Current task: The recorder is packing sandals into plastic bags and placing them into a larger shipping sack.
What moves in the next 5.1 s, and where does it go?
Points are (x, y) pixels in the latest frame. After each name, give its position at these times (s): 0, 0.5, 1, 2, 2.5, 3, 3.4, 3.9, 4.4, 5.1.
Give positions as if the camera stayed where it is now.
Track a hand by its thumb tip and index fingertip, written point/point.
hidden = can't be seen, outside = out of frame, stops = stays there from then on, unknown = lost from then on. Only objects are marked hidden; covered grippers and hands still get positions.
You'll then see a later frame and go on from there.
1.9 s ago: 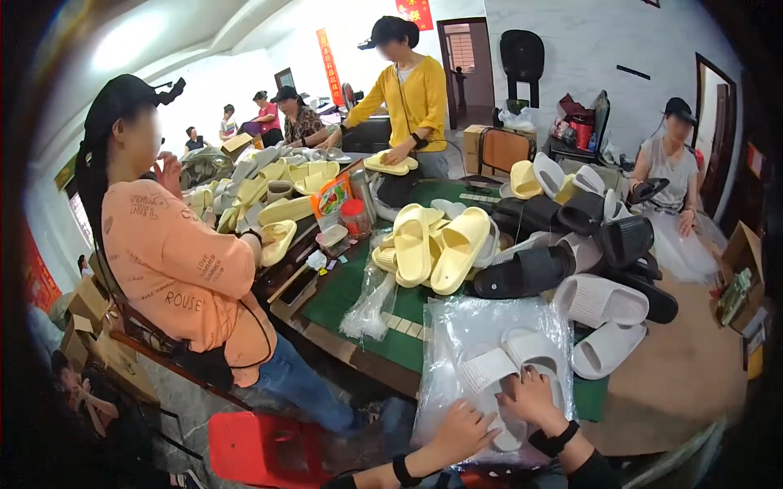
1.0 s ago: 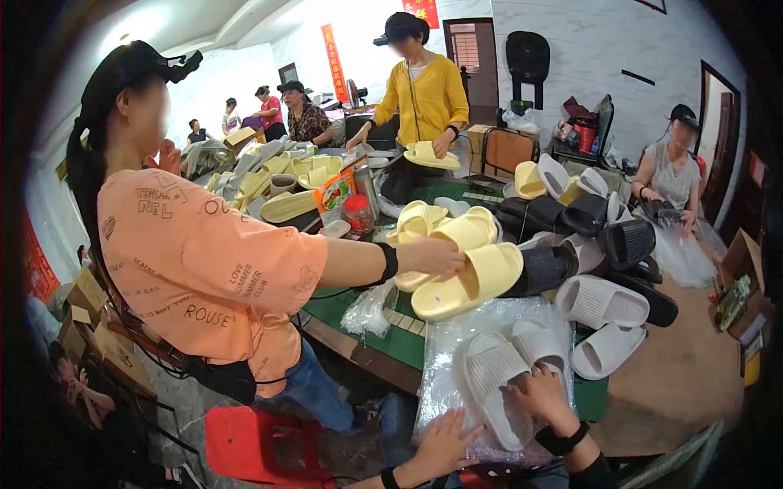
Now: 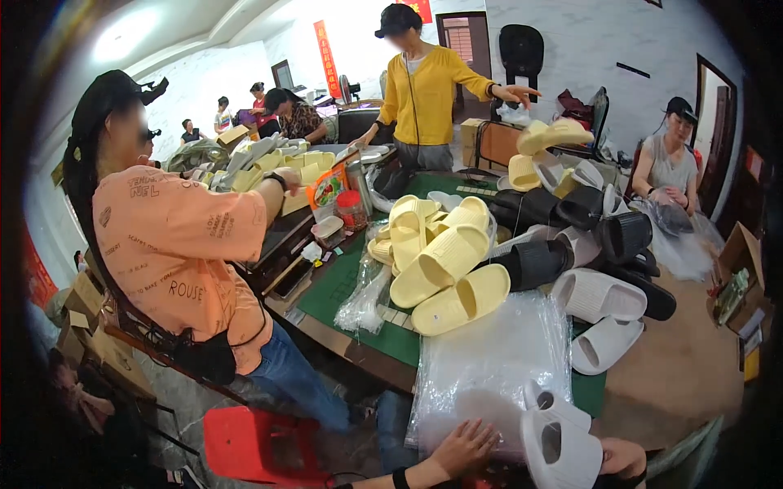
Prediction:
pair of light grey sandals: (558, 445) (531, 480) (568, 440) (530, 381) (565, 360) (651, 370) stops
clear plastic bag: (492, 373) (492, 373) (506, 374) (532, 386) (567, 381) (640, 396) (654, 386) stops
pair of yellow sandals: (450, 282) (450, 282) (450, 282) (450, 282) (450, 282) (450, 282) (450, 282) (450, 282) (470, 306) (496, 315)
left hand: (488, 452)/(496, 433) (500, 435)/(510, 420) (526, 440)/(538, 419) (533, 478)/(552, 459) outside/(557, 485) (508, 450)/(523, 426) (495, 435)/(503, 415) (484, 398)/(489, 376) (455, 319)/(461, 307) (482, 331)/(473, 310)
right hand: (586, 471)/(568, 462) outside (551, 479)/(560, 468) (510, 404)/(519, 398) (543, 383)/(555, 379) (639, 396)/(660, 376) (640, 405)/(653, 388) (513, 431)/(515, 410) (490, 423)/(492, 402) (489, 424)/(489, 403)

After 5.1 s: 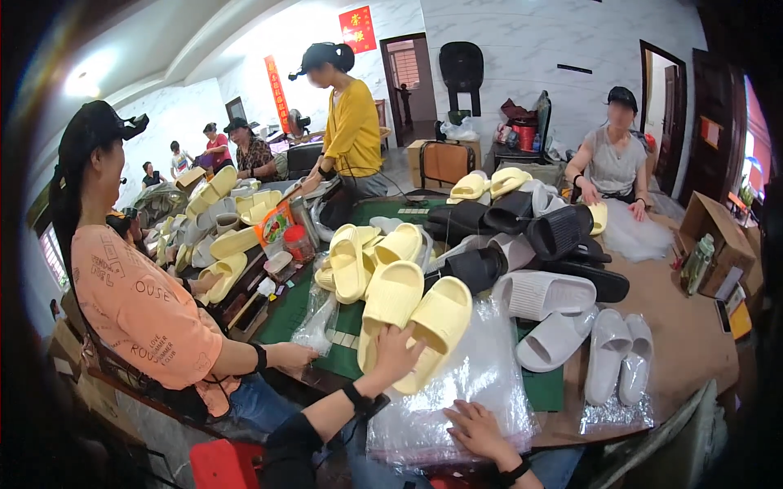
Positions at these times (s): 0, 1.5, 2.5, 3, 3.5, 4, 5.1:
pair of yellow sandals: (414, 325) (455, 363) (453, 360) (453, 360) (457, 361) (460, 358) (452, 479)
left hand: (423, 344)/(413, 325) (454, 347)/(452, 341) (419, 407)/(422, 388) (434, 446)/(437, 414) (443, 454)/(447, 419) (442, 455)/(446, 426) (434, 442)/(442, 422)
right hand: (450, 432)/(446, 412) (424, 439)/(427, 409) (434, 433)/(434, 405) (467, 423)/(462, 406) (448, 374)/(449, 361) (449, 362)/(458, 350) outside/(465, 482)

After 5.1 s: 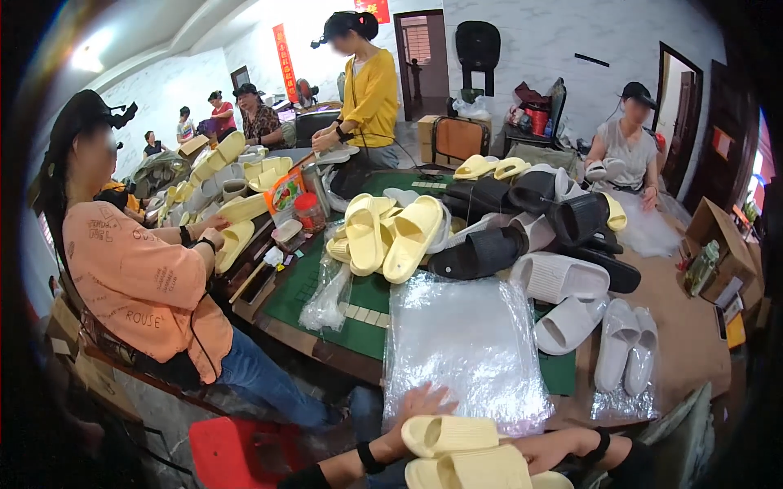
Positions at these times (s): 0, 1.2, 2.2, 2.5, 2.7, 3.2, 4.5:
pair of yellow sandals: (471, 460) (513, 430) (528, 435) (525, 422) (518, 395) (506, 372) (477, 343)
clear plastic bag: (464, 355) (472, 356) (479, 348) (481, 352) (503, 359) (504, 370) (480, 361)
left hand: (445, 422)/(453, 401) (466, 424)/(479, 398) (470, 404)/(478, 387) (490, 421)/(503, 395) (494, 428)/(510, 401) (468, 427)/(481, 405) (460, 430)/(470, 404)
right hand: (510, 479)/(480, 462) (504, 454)/(505, 435) (522, 461)/(518, 442) (512, 444)/(513, 422) (506, 420)/(510, 408) (490, 382)/(503, 368) (484, 400)/(503, 366)

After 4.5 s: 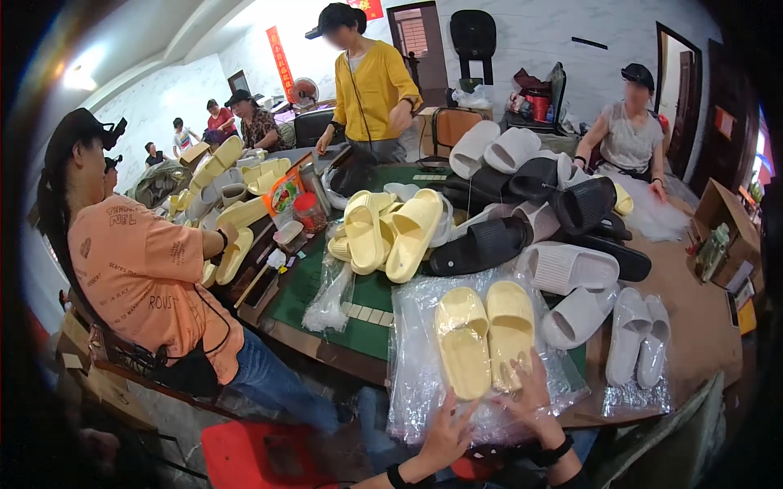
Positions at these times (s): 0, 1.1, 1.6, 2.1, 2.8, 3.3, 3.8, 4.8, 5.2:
pair of yellow sandals: (486, 339) (485, 330) (483, 331) (487, 329) (485, 334) (489, 329) (650, 268) (632, 308) (632, 308)
clear plastic bag: (489, 357) (490, 354) (488, 355) (492, 354) (485, 357) (497, 352) (646, 294) (632, 331) (632, 331)
left hand: (470, 429)/(479, 403) (455, 412)/(443, 385) (457, 410)/(436, 387) (461, 410)/(443, 391) (460, 408)/(464, 405) (482, 425)/(481, 399) (476, 423)/(480, 402) unknown
right hand: (494, 398)/(513, 363) (473, 394)/(494, 361) (476, 393)/(498, 361) (485, 392)/(507, 360) (473, 432)/(480, 374) (531, 375)/(527, 360) (654, 341)/(663, 322) (469, 410)/(472, 394) (461, 410)/(465, 394)

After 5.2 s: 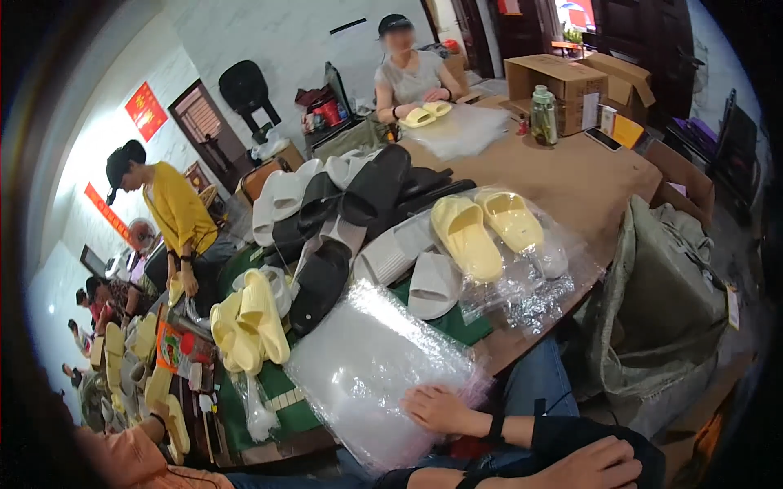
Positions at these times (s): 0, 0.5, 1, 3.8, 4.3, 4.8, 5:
right hand: (415, 415)/(405, 402) (411, 415)/(403, 403) (411, 415)/(403, 404) (426, 407)/(416, 395) (427, 405)/(418, 392) (429, 405)/(420, 393) (419, 410)/(409, 398)

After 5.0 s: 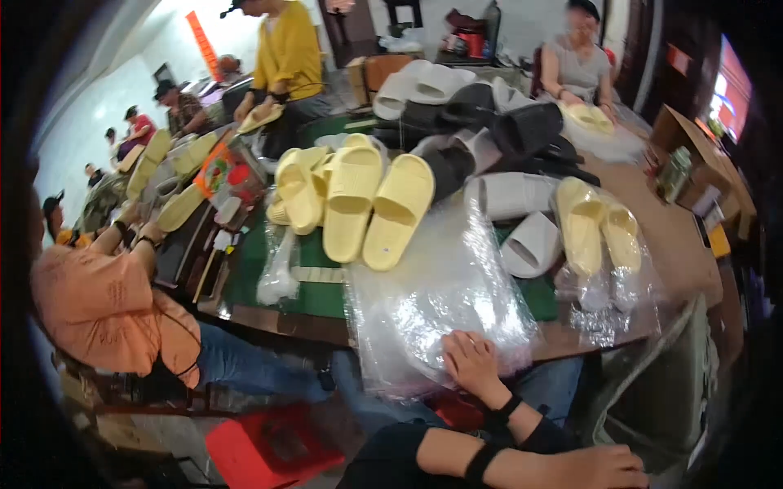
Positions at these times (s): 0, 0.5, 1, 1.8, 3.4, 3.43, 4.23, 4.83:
pair of yellow sandals: (374, 205) (374, 205) (388, 209) (461, 286) (453, 294) (454, 293) (457, 294) (501, 408)
left hand: outside/(626, 487) (425, 259)/(417, 234) (396, 229)/(388, 214) (478, 302)/(462, 269) (452, 388)/(452, 359) (453, 387)/(451, 358) (443, 388)/(441, 366) (431, 365)/(431, 349)
right hand: (448, 357)/(448, 341) (443, 362)/(444, 343) (445, 361)/(445, 343) (457, 361)/(458, 348) (454, 337)/(451, 315) (452, 325)/(450, 302) (457, 300)/(442, 261) (498, 411)/(496, 363)

